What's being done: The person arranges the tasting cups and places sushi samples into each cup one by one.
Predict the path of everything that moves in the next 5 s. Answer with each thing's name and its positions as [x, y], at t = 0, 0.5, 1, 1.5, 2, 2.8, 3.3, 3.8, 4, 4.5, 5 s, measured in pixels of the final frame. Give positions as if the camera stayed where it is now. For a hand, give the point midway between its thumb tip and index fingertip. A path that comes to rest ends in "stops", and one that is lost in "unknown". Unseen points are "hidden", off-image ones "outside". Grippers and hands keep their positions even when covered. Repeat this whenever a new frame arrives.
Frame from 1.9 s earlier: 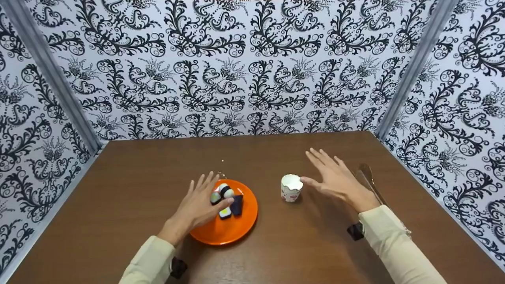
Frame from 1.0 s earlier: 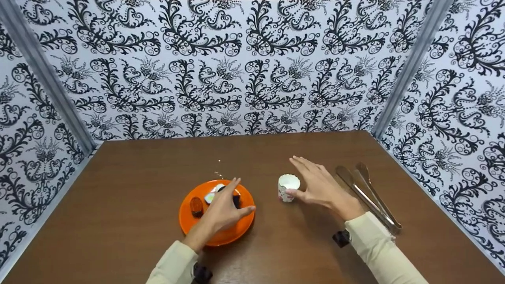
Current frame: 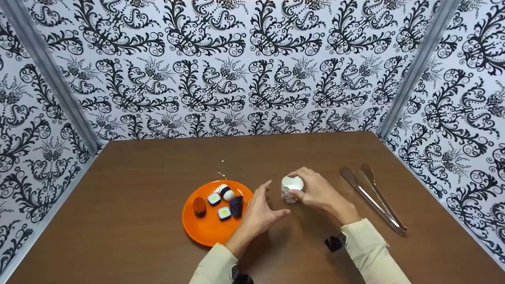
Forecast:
green paper cup: [292, 184] [292, 184] [292, 185] [291, 183] [290, 183] [290, 184] [290, 183] [290, 181] [291, 179] [293, 167] [302, 163]
left hand: [281, 198] [286, 197] [287, 194] [288, 193] [291, 193] stops
right hand: [292, 187] [290, 187] [289, 189] [290, 190] [288, 191] [288, 192] [290, 189] [294, 186] [296, 184] [298, 174] [308, 170]

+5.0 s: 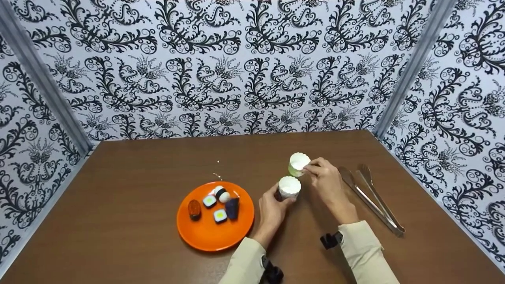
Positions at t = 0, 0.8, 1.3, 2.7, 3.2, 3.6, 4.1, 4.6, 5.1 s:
green paper cup: [299, 164] [300, 171] [297, 176] stops
right hand: [305, 171] [307, 178] [305, 182] [300, 177] [293, 186] [290, 193] [290, 195] [290, 195] [291, 188]

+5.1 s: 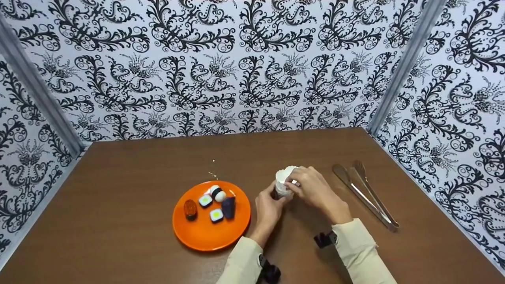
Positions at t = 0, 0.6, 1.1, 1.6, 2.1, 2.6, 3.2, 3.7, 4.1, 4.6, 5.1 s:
white patterned paper cup: [284, 181] [287, 175] [298, 167] [309, 168] [316, 170] [317, 169] [316, 176] [313, 182] stops
right hand: [287, 186] [290, 180] [299, 175] [310, 173] [316, 175] [319, 174] [317, 180] [314, 184] [314, 186] [314, 184] [305, 181]

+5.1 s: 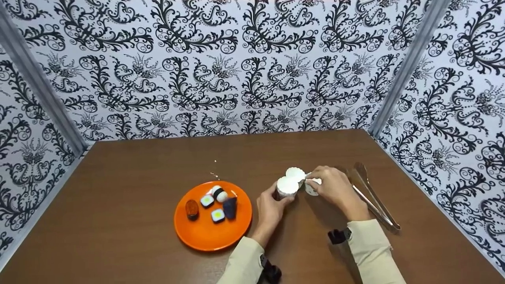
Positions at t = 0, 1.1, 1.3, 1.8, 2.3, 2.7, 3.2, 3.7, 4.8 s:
white paper cup with red print: [287, 185] [285, 185] [285, 186] [285, 185] [285, 183] [289, 178] [300, 174] [310, 177] [316, 190]
right hand: [307, 182] [289, 196] [290, 197] [290, 196] [290, 193] [295, 187] [305, 184] [315, 186] [323, 197]

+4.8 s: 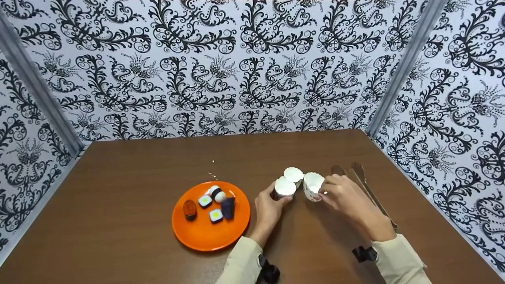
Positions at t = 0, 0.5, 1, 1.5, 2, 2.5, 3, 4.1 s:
white paper cup with red print: [314, 190] [314, 193] [314, 197] [316, 201] [316, 202] [316, 202] [314, 207] [314, 207]
right hand: [321, 196] [322, 199] [321, 204] [322, 210] [322, 211] [323, 209] [312, 197] [289, 194]

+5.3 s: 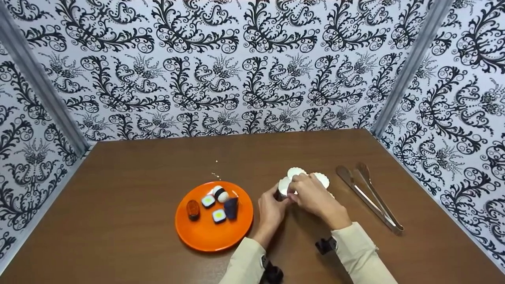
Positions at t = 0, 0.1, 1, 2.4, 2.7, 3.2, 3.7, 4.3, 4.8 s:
green paper cup: [286, 186] [286, 186] [286, 185] [294, 188] [298, 191] [301, 203] [302, 211] stops
right hand: [292, 199] [292, 198] [290, 195] [302, 194] [305, 199] [308, 211] [309, 218] stops

